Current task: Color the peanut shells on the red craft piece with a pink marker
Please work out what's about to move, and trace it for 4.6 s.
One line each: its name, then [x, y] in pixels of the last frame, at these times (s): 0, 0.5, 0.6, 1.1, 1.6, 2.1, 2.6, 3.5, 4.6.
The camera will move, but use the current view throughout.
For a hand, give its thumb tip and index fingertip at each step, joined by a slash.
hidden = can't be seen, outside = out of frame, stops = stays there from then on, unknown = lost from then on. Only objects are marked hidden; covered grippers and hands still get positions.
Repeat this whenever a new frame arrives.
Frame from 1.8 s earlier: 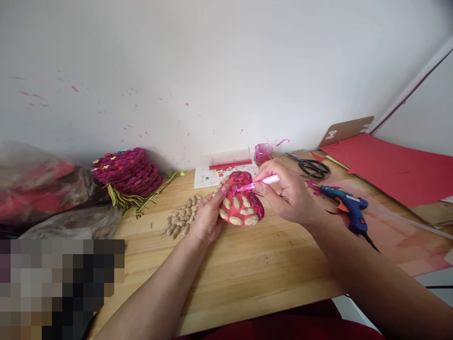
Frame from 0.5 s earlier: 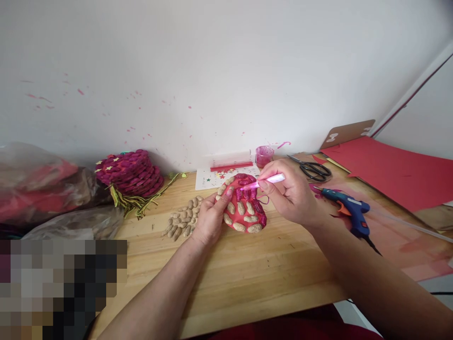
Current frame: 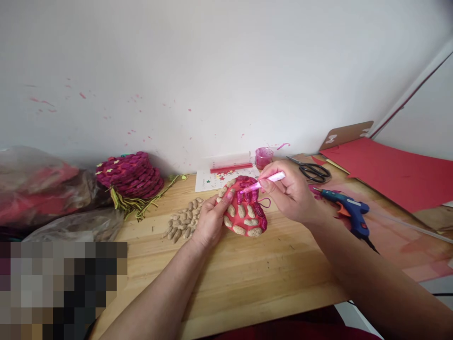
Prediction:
pink and white marker: [263, 182] [264, 182] [262, 182] [261, 183] [261, 188] [264, 186] [265, 183] [283, 163] [265, 148]
left hand: [236, 193]/[234, 203] [234, 191]/[236, 194] [235, 192]/[236, 196] [235, 192]/[236, 197] [233, 190]/[234, 197] [237, 194]/[236, 203] [238, 196]/[236, 202] [240, 196]/[238, 206] [240, 195]/[239, 208]
right hand: [262, 180]/[263, 181] [263, 181]/[263, 183] [262, 180]/[263, 182] [262, 180]/[263, 183] [257, 187]/[261, 190] [261, 180]/[266, 186] [264, 178]/[268, 184] [283, 156]/[287, 159] [256, 153]/[268, 153]

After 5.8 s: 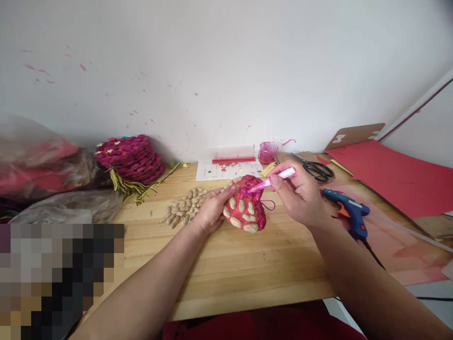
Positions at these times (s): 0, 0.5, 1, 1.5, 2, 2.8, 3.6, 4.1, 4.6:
pink and white marker: [272, 180] [265, 186] [265, 185] [265, 186] [266, 187] [266, 185] [266, 186] [265, 186] [269, 182]
right hand: [270, 176]/[269, 178] [263, 183]/[264, 186] [263, 183]/[265, 185] [263, 183]/[265, 186] [262, 185]/[263, 188] [264, 182]/[266, 184] [264, 182]/[266, 187] [263, 183]/[266, 188] [266, 179]/[267, 183]

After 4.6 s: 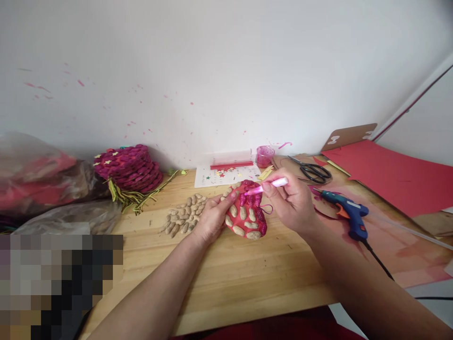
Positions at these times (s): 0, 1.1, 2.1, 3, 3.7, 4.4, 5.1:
red craft piece with peanut shells: [246, 210] [248, 205] [250, 205] [250, 207] [247, 206] [243, 200] [240, 197]
pink and white marker: [266, 187] [261, 187] [261, 189] [260, 189] [262, 186] [251, 179] [254, 177]
left hand: [241, 194]/[239, 201] [253, 212]/[246, 204] [254, 211]/[247, 207] [253, 210]/[247, 209] [254, 208]/[246, 211] [245, 206]/[238, 210] [242, 203]/[235, 209]
right hand: [263, 184]/[264, 188] [260, 184]/[261, 187] [262, 184]/[263, 186] [260, 184]/[261, 186] [259, 186]/[261, 188] [247, 177]/[249, 180] [249, 177]/[252, 182]

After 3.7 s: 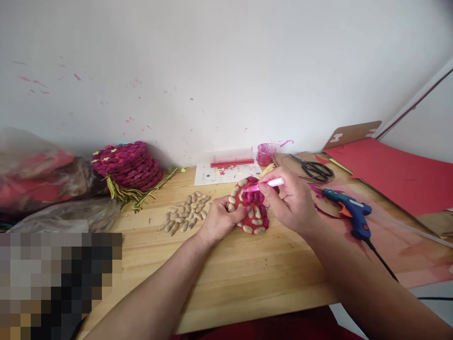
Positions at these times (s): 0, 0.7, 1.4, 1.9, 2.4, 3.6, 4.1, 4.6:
red craft piece with peanut shells: [248, 205] [244, 199] [241, 196] [241, 197] [241, 197] [237, 195] stops
pink and white marker: [264, 185] [252, 178] [255, 176] [254, 179] [251, 184] [273, 160] [278, 134] [275, 142]
left hand: [255, 207]/[247, 210] [246, 205]/[239, 209] [243, 202]/[236, 208] [245, 202]/[238, 207] [246, 200]/[240, 204] [244, 195]/[237, 197] [241, 190]/[230, 201] [240, 189]/[231, 200]
right hand: [261, 185]/[262, 187] [249, 175]/[251, 178] [251, 176]/[254, 180] [251, 177]/[254, 181] [245, 183]/[248, 186] [272, 155]/[274, 157] [270, 136]/[275, 140] unknown

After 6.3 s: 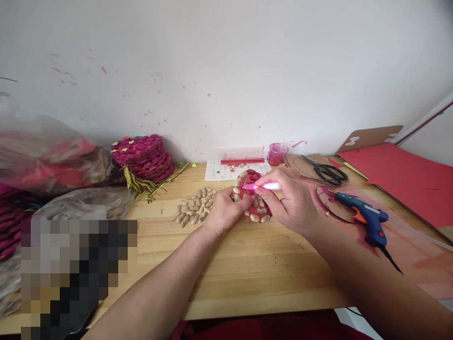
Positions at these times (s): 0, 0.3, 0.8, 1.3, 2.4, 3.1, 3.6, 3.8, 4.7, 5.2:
pink and white marker: [261, 186] [261, 188] [259, 191] [261, 189] [267, 182] [270, 182] [273, 180] [267, 176] [264, 174] [265, 172]
left hand: [259, 195]/[252, 198] [258, 194]/[250, 198] [258, 195]/[250, 199] [258, 194]/[248, 198] [261, 195]/[251, 196] [253, 196]/[244, 203] [253, 197]/[245, 205] [253, 197]/[245, 204] [257, 198]/[247, 200] unknown
right hand: [257, 186]/[258, 188] [256, 188]/[257, 190] [254, 190]/[256, 192] [256, 189]/[257, 192] [263, 180]/[264, 182] [266, 182]/[268, 183] [267, 177]/[269, 180] [262, 177]/[264, 178] [264, 174]/[262, 174] [267, 174]/[262, 175]

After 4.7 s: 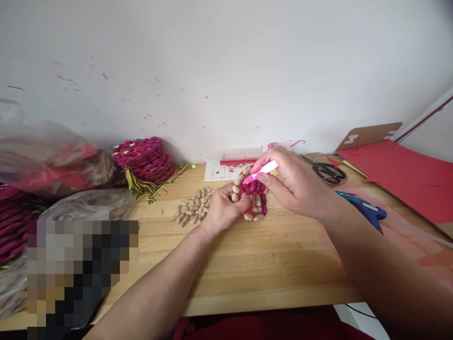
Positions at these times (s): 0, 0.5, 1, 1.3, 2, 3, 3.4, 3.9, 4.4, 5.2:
pink and white marker: [260, 173] [262, 171] [269, 162] stops
right hand: [261, 173]/[258, 173] [263, 173]/[258, 174] [268, 163]/[265, 163] [266, 161]/[265, 162] [267, 157]/[268, 159] stops

